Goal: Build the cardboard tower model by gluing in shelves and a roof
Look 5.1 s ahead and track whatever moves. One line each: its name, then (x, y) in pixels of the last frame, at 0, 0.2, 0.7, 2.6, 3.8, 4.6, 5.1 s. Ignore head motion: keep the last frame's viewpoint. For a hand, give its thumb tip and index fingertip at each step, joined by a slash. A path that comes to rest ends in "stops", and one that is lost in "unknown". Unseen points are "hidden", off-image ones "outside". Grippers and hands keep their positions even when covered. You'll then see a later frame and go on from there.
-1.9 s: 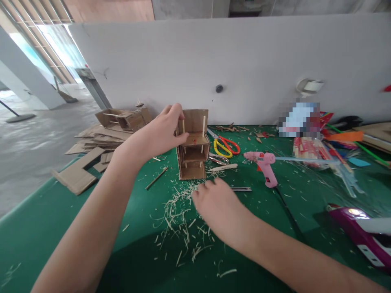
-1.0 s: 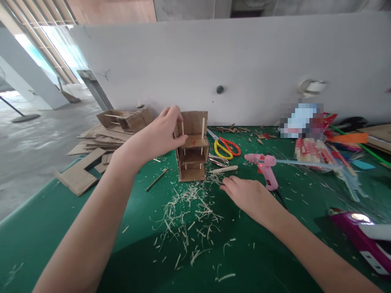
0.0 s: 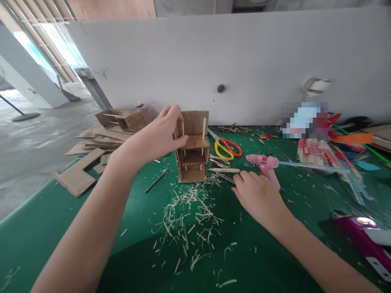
cardboard tower model: (193, 148) (193, 148) (192, 149) (180, 143) (197, 145) stops
pink hot glue gun: (266, 166) (266, 166) (262, 161) (224, 157) (220, 172) (206, 167) (204, 166)
slim black and silver craft knife: (230, 181) (239, 162) stops
left hand: (185, 137)/(183, 124) (185, 137)/(182, 124) (186, 137)/(181, 125) (179, 121)/(170, 118) (196, 126)/(189, 121) stops
right hand: (241, 187)/(240, 187) (266, 192)/(287, 204) (261, 168)/(270, 179) (218, 164)/(215, 164) (218, 181)/(210, 176) (205, 175)/(204, 176) (203, 175)/(203, 177)

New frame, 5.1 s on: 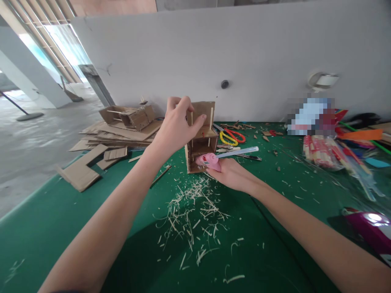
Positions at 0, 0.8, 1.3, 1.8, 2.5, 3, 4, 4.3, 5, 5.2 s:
pink hot glue gun: (210, 160) (208, 162) (210, 172) (219, 182) (219, 182) (219, 182) (219, 182) (218, 182) (217, 163) (215, 160)
left hand: (200, 119)/(195, 116) (195, 120)/(194, 115) (193, 121)/(194, 115) (192, 121)/(192, 116) (193, 113)/(194, 118) (193, 115)/(194, 117) stops
right hand: (208, 169)/(207, 172) (210, 170)/(202, 165) (211, 175)/(213, 174) (224, 176)/(220, 165) (212, 137)/(205, 101) (212, 128)/(204, 106) (243, 159)/(235, 158) (243, 180)/(225, 175) (215, 172)/(210, 170) (212, 170)/(219, 176)

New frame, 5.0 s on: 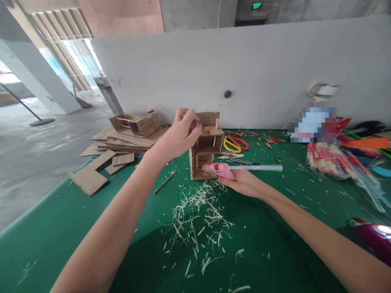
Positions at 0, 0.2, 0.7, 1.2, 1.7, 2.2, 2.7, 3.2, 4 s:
pink hot glue gun: (221, 170) (220, 168) (217, 166) (217, 165) (217, 164) (210, 168) (207, 168) (229, 160) (232, 168)
right hand: (220, 179)/(215, 177) (217, 177)/(223, 184) (211, 175)/(220, 183) (210, 175)/(223, 183) (212, 175)/(223, 182) (208, 178)/(212, 183) (204, 178)/(204, 178) (226, 174)/(228, 179) (233, 181)/(232, 181)

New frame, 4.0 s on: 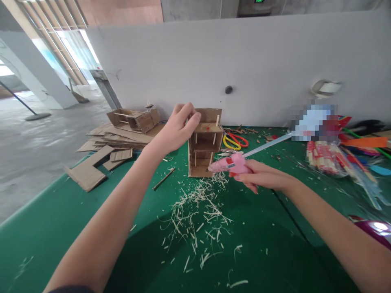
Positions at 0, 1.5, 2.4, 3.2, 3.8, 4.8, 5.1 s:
pink hot glue gun: (232, 164) (205, 184) (218, 172) (218, 164) (220, 161) (219, 161) (217, 165)
left hand: (199, 115)/(196, 123) (214, 139)/(201, 129) (211, 134)/(201, 128) (209, 127)/(203, 124) stops
right hand: (232, 177)/(231, 178) (218, 187)/(217, 181) (220, 180)/(215, 175) (210, 172)/(218, 180) (213, 169)/(218, 178) (213, 170)/(218, 178) (215, 177)/(217, 182)

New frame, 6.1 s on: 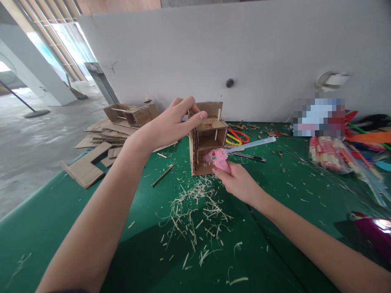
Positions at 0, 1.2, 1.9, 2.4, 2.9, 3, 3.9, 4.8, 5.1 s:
pink hot glue gun: (219, 158) (221, 157) (209, 179) (204, 181) (203, 182) (205, 182) (219, 171) (220, 160) (221, 160)
left hand: (205, 114)/(198, 119) (206, 115)/(199, 119) (207, 118)/(203, 119) (210, 132)/(203, 122) (209, 136)/(201, 123) (209, 136)/(201, 123) (208, 132)/(204, 121) (208, 123)/(205, 117) (209, 122)/(205, 118)
right hand: (213, 170)/(222, 177) (213, 164)/(223, 174) (215, 186)/(219, 177) (213, 187)/(218, 182) (212, 189)/(217, 182) (215, 190)/(218, 182) (216, 178)/(218, 177) (214, 167)/(221, 179) (215, 168)/(222, 180)

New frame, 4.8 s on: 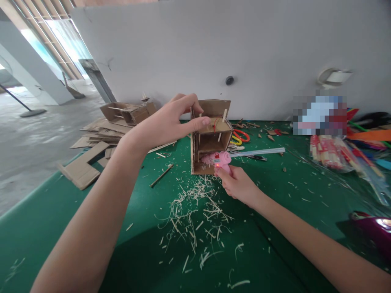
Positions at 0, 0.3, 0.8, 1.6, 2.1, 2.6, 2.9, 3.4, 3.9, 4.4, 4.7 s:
pink hot glue gun: (221, 160) (221, 160) (215, 166) (219, 166) (221, 162) stops
right hand: (214, 167)/(222, 179) (215, 167)/(222, 180) (211, 174)/(215, 182) (214, 174)/(214, 180) (215, 171)/(221, 181) (217, 168)/(219, 179) (214, 168)/(218, 180) (214, 166)/(219, 177) (214, 166)/(227, 179) stops

